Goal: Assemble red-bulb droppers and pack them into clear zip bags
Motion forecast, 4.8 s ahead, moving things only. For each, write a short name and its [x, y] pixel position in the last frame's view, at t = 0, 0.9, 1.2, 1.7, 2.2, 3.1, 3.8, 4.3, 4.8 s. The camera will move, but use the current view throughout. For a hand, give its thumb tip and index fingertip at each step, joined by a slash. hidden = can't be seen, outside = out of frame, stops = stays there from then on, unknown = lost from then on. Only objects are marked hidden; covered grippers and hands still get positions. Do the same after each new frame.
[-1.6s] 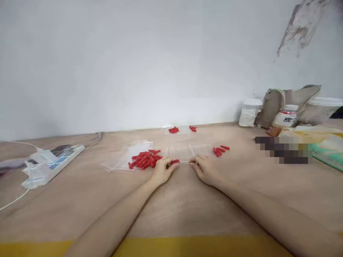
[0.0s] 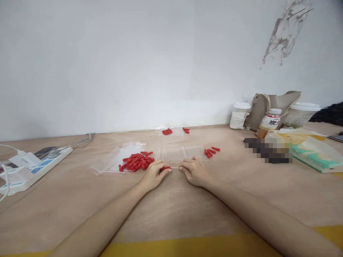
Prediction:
red rubber bulb: [166, 168] [167, 166] [185, 142] [188, 145] stops
clear glass dropper tube: [176, 168] [174, 165] [191, 148] [192, 151] stops
clear glass dropper tube: hidden hidden hidden hidden hidden hidden [184, 156] [176, 164] [175, 165]
left hand: [170, 169]/[171, 170] [170, 168]/[171, 165] [155, 163]/[154, 159] [150, 161]/[152, 160] [152, 161]/[156, 156] [162, 162]/[165, 161] [167, 163]/[169, 162] [170, 166]/[170, 163] [170, 166]/[173, 164]
right hand: [181, 167]/[179, 170] [179, 167]/[178, 168] [193, 149]/[193, 155] [191, 149]/[192, 150] [198, 150]/[199, 150] [196, 150]/[199, 153] [185, 154]/[181, 152] [182, 165]/[177, 165] [182, 166]/[176, 165]

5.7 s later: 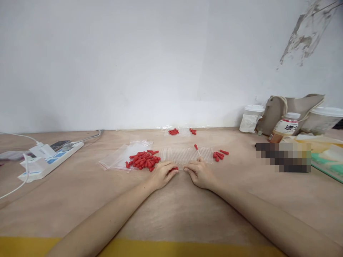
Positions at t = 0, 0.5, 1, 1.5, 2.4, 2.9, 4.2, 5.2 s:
red rubber bulb: [175, 168] [176, 170] [172, 167] [201, 145] [200, 148] stops
clear glass dropper tube: [182, 168] [183, 170] [182, 168] [205, 153] [203, 156] stops
red rubber bulb: hidden hidden hidden hidden [221, 149] [219, 149] [186, 164] [188, 165]
clear glass dropper tube: hidden hidden hidden hidden hidden hidden [167, 155] [180, 164]
left hand: [178, 170]/[179, 170] [179, 172]/[180, 172] [176, 170]/[177, 167] [169, 165]/[169, 159] [162, 168]/[157, 161] [162, 163]/[158, 160] [168, 149]/[164, 153] [173, 167]/[178, 165]
right hand: [187, 168]/[184, 172] [185, 170]/[182, 174] [188, 169]/[187, 170] [207, 153]/[209, 160] [216, 156]/[219, 156] [217, 152]/[218, 154] [188, 165]/[185, 165] [188, 166]/[183, 165]

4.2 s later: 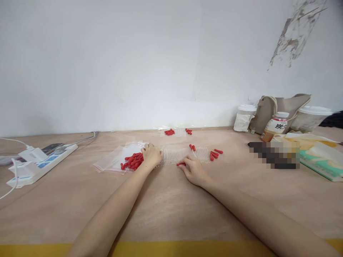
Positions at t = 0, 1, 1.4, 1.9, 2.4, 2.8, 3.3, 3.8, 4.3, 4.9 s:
red rubber bulb: [181, 164] [182, 165] [182, 166] [182, 168] [182, 169] [181, 170] [182, 170] [186, 157] [197, 143] [197, 148]
clear glass dropper tube: [162, 156] [174, 165] [175, 166] [175, 167] [176, 169] [175, 170] [175, 170] [178, 164] [199, 153] [199, 156]
left hand: [162, 150]/[159, 153] [168, 167]/[173, 165] [166, 168]/[174, 166] [167, 169]/[175, 167] [168, 170]/[176, 168] [170, 171]/[177, 170] [172, 170]/[176, 169] [171, 167]/[173, 159] [169, 167]/[170, 166] [169, 168]/[168, 169]
right hand: [182, 165]/[179, 166] [183, 167]/[178, 166] [182, 167]/[178, 167] [183, 168]/[179, 169] [181, 171]/[178, 170] [180, 171]/[177, 171] [183, 171]/[177, 170] [185, 157]/[184, 154] [194, 141]/[197, 143] [209, 146]/[212, 148]

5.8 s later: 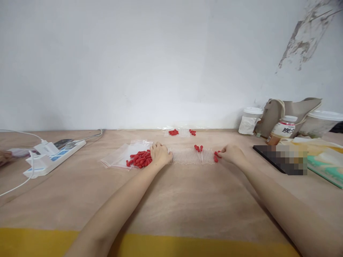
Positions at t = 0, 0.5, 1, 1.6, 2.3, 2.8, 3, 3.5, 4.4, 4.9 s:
red rubber bulb: [220, 153] [187, 169] [188, 166] [187, 168] [186, 170] [186, 173] [187, 172] [192, 170] [195, 154] [202, 143]
clear glass dropper tube: hidden [171, 157] [174, 159] [178, 168] [178, 170] [180, 173] [181, 172] [180, 170] [185, 163] [202, 153]
left hand: [171, 152]/[166, 151] [170, 151]/[166, 152] [171, 161]/[172, 162] [171, 169]/[176, 169] [173, 171]/[177, 172] [175, 173]/[177, 176] [176, 172]/[179, 176] [174, 170]/[175, 172] [178, 175]/[180, 168] [176, 173]/[179, 171]
right hand: [218, 154]/[222, 159] [192, 169]/[192, 171] [189, 168]/[184, 163] [188, 170]/[185, 170] [186, 172]/[183, 173] [185, 176]/[183, 176] [185, 174]/[182, 173] [189, 172]/[188, 171] [191, 156]/[190, 151] [199, 143]/[200, 142]

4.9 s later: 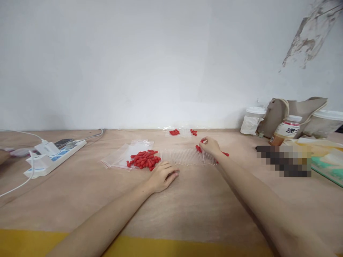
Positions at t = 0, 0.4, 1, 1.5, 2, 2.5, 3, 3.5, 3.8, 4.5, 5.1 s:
red rubber bulb: [218, 160] [218, 160] [220, 161] [193, 166] [194, 172] [195, 168] [191, 169] [192, 172] [191, 174] [191, 177] [194, 168]
clear glass dropper tube: hidden hidden hidden hidden [176, 157] [178, 162] [181, 169] [182, 172] [182, 174] [183, 177] [184, 171]
left hand: [177, 174]/[180, 172] [176, 174]/[179, 171] [167, 165]/[164, 168] [171, 152]/[167, 151] [172, 155]/[171, 154] unknown
right hand: [201, 143]/[201, 142] [206, 145]/[207, 144] [218, 159]/[223, 162] [195, 167]/[197, 169] [194, 172]/[197, 173] [195, 171]/[191, 169] [190, 171]/[186, 170] [189, 173]/[186, 172] [190, 175]/[186, 175] [188, 179]/[187, 179] [188, 170]/[187, 164]

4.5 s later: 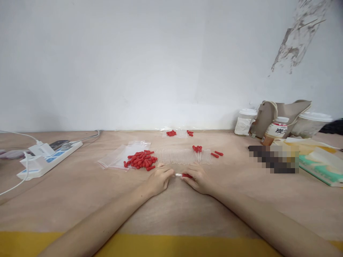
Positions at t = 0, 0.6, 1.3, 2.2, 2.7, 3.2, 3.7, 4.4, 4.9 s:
red rubber bulb: [186, 175] [188, 166] [198, 143] [197, 146] stops
clear glass dropper tube: [178, 175] [179, 170] [198, 154] stops
red rubber bulb: [215, 155] [215, 155] hidden [215, 154] [184, 170] [186, 172] [187, 165] [186, 170] [184, 171]
clear glass dropper tube: hidden hidden hidden hidden hidden [166, 157] [171, 169] [177, 170] [177, 172]
left hand: [170, 174]/[174, 178] [176, 173]/[176, 175] [173, 173]/[174, 174] [166, 167]/[165, 168] [164, 154]/[161, 153] [164, 152]/[161, 151] [166, 168]/[171, 170] [173, 172]/[175, 171] [173, 172]/[176, 175]
right hand: [184, 178]/[183, 178] [183, 169]/[183, 163] [196, 146]/[196, 144] [214, 153]/[216, 155] [185, 171]/[184, 171] [186, 172]/[186, 173] [188, 168]/[184, 164] [185, 172]/[180, 170] [185, 173]/[180, 173]

